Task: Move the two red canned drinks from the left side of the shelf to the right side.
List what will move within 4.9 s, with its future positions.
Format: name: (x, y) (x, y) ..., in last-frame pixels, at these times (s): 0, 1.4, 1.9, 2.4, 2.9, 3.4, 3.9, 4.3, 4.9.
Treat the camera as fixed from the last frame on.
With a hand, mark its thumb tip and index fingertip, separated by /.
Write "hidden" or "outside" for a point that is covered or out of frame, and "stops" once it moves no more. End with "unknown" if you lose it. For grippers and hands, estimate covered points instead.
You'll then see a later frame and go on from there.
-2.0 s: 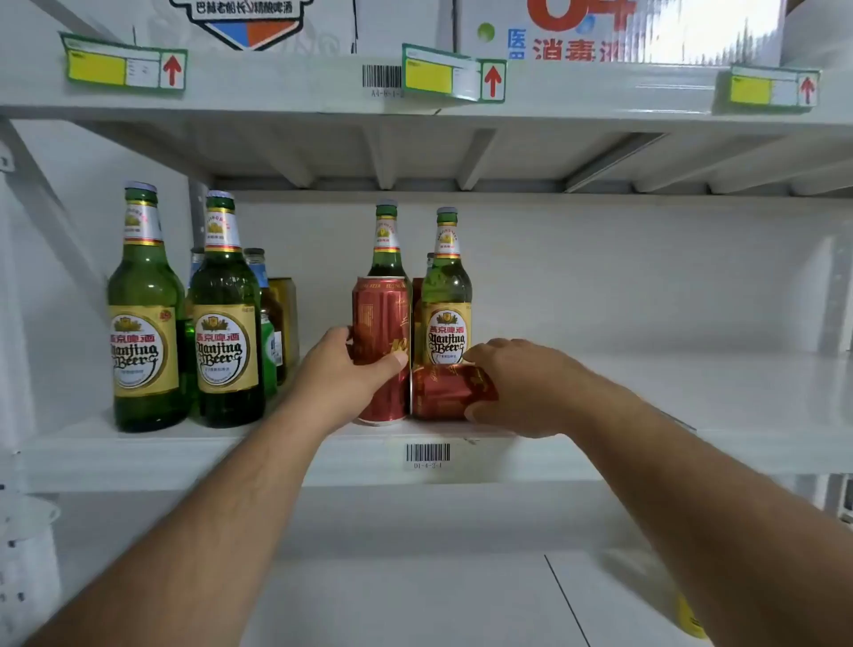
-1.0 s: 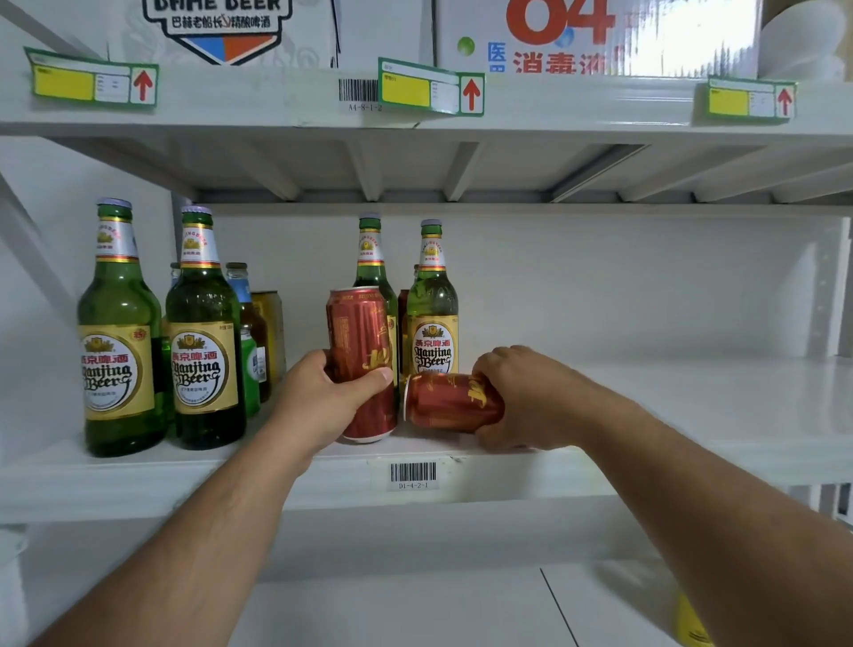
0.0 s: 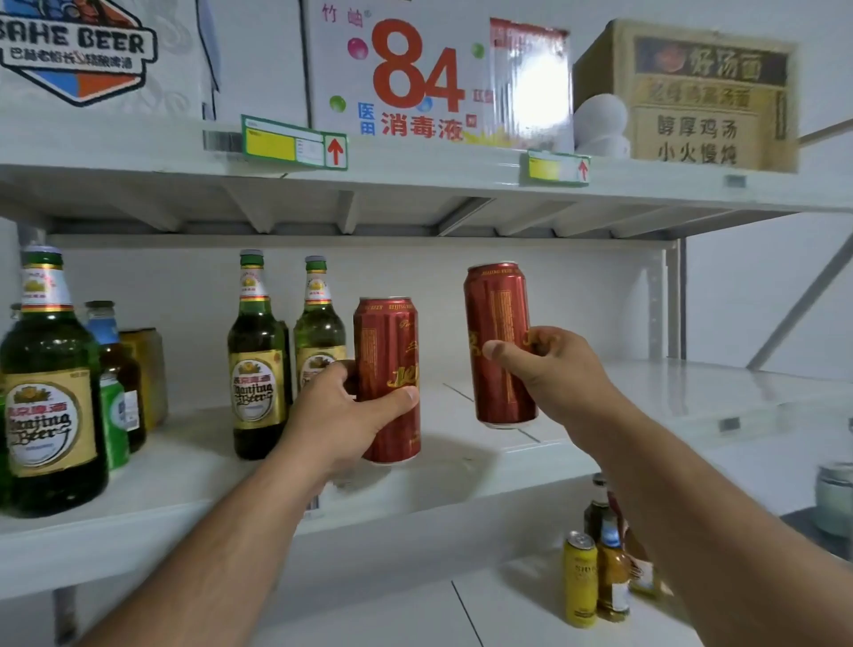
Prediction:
tall red can: (388, 380) (691, 332) (709, 314) (703, 313) (689, 319) (693, 324) (704, 324) stops
tall red can: (500, 345) (759, 315) (730, 305) (689, 314) (674, 330) (667, 331) (679, 329) (679, 329) hidden
left hand: (412, 385)/(389, 364) (706, 342)/(677, 332) (719, 323)/(694, 312) (697, 320)/(679, 315) (684, 326)/(662, 321) (688, 332)/(667, 325) (699, 332)/(673, 326) (708, 330)/(689, 323) (715, 335)/(690, 331)
right hand: (486, 342)/(496, 340) (752, 312)/(757, 311) (726, 304)/(728, 305) (687, 314)/(686, 313) (670, 331)/(672, 332) (666, 330)/(665, 327) (709, 330)/(705, 327) (722, 339)/(717, 336) (732, 355)/(723, 352)

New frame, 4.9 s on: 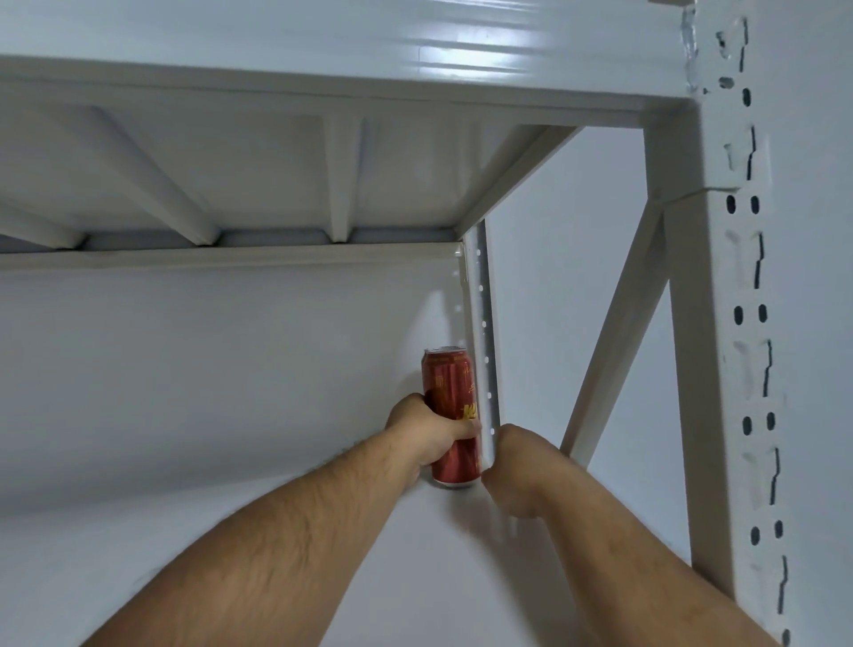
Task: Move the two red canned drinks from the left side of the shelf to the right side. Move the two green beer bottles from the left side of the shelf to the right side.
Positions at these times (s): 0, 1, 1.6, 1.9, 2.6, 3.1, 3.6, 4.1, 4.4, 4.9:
left hand: (484, 427)/(456, 412) (292, 495)/(275, 431) unknown
right hand: (492, 481)/(489, 468) (386, 479)/(416, 472) unknown

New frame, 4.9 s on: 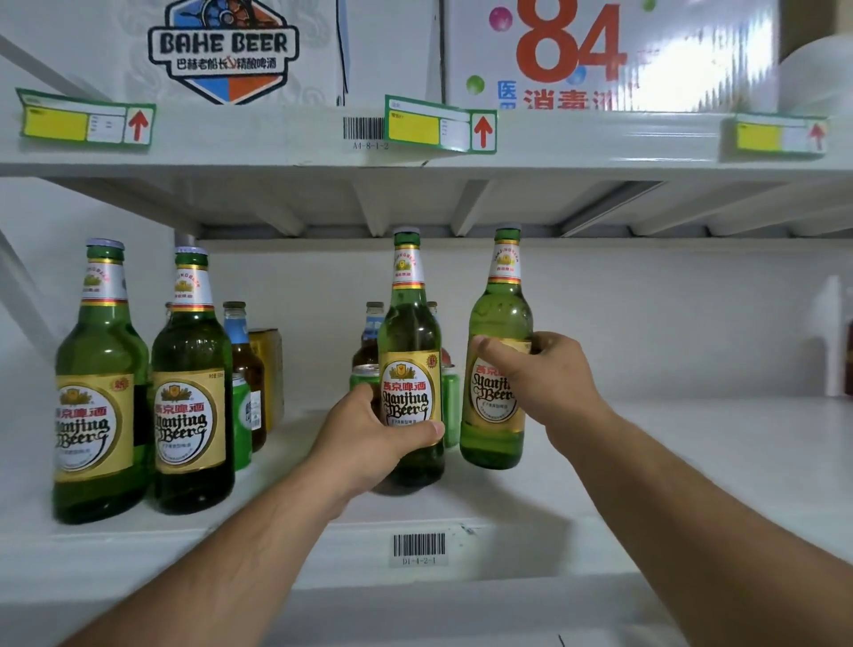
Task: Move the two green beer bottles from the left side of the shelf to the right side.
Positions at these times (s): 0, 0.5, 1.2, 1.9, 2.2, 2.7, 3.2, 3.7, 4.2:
green Yanjing beer bottle: (409, 364) (588, 377) outside outside outside outside outside outside (843, 343)
green Yanjing beer bottle: (498, 355) (705, 361) outside outside outside outside outside (846, 335) (832, 345)
left hand: (443, 432)/(412, 399) (641, 474)/(581, 415) outside outside outside outside outside outside outside/(842, 367)
right hand: (476, 337)/(494, 343) (679, 340)/(699, 348) outside outside outside outside outside (843, 331)/(841, 335) (827, 340)/(824, 343)

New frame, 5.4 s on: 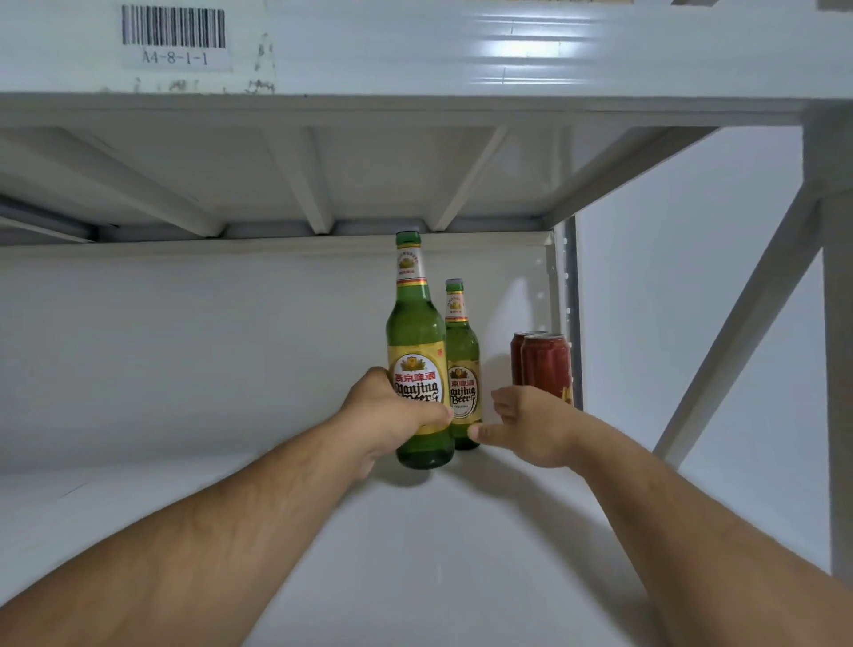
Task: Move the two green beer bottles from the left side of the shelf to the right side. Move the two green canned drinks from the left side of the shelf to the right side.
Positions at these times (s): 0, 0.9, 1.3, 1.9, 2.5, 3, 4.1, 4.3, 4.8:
green Yanjing beer bottle: (417, 358) (463, 376) (462, 375) (458, 365) stops
left hand: (455, 420)/(423, 389) (495, 429)/(457, 402) (497, 427)/(457, 401) (461, 448)/(420, 393) (157, 542)/(140, 441) unknown
right hand: (465, 427)/(476, 417) (496, 452)/(511, 444) (495, 455)/(513, 447) (497, 453)/(490, 426) (196, 539)/(268, 471) unknown

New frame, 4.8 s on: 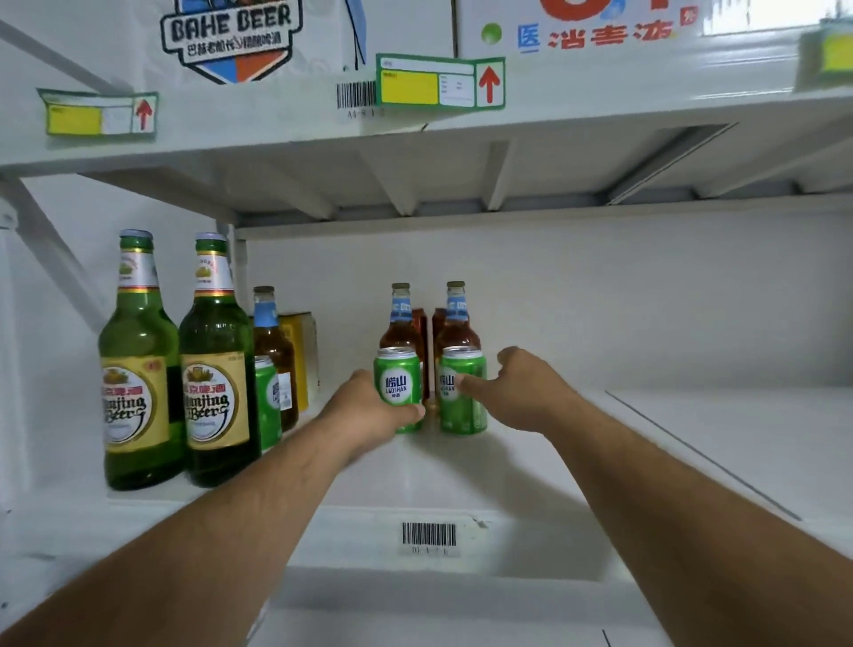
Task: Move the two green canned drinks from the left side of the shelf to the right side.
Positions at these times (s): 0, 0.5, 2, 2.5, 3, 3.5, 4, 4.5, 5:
green Laoshan can: (397, 390) (399, 392) (584, 395) (815, 411) outside outside outside outside outside
green Laoshan can: (461, 391) (463, 391) (689, 367) outside outside outside outside outside outside
left hand: (427, 416)/(391, 392) (430, 408)/(402, 394) (634, 425)/(582, 393) outside/(820, 410) outside outside outside outside outside
right hand: (460, 373)/(491, 366) (436, 366)/(458, 370) (677, 329)/(698, 335) outside outside outside outside outside outside

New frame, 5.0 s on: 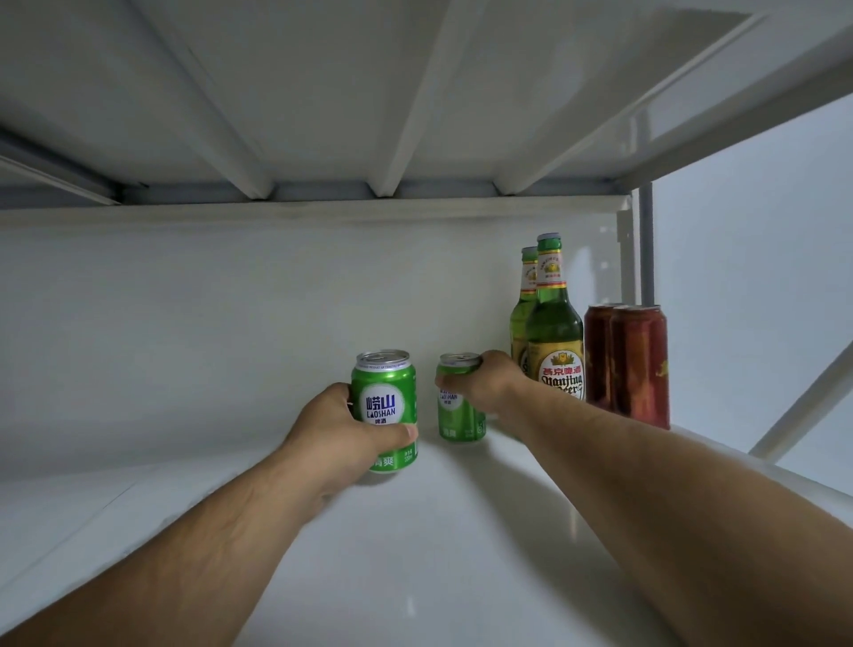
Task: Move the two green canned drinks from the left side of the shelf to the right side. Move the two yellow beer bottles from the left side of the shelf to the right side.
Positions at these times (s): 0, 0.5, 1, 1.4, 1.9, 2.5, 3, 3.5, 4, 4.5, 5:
green Laoshan can: (384, 411) (384, 420) (405, 415) (467, 409) (473, 413) (470, 405) (470, 405) (470, 405) hidden hidden hidden
green Laoshan can: (461, 398) (461, 396) (455, 376) (455, 376) (455, 376) (455, 376) (455, 376) (455, 376) hidden hidden hidden
left hand: (417, 435)/(386, 408) (415, 446)/(385, 416) (435, 442)/(401, 411) (500, 433)/(461, 405) (503, 437)/(468, 412) (454, 450)/(403, 386) (271, 544)/(223, 441) unknown
right hand: (431, 380)/(460, 377) (446, 386)/(478, 378) (492, 443)/(505, 423) (509, 455)/(539, 438) (512, 453)/(545, 437) (516, 457)/(512, 444) (376, 523)/(401, 437) unknown

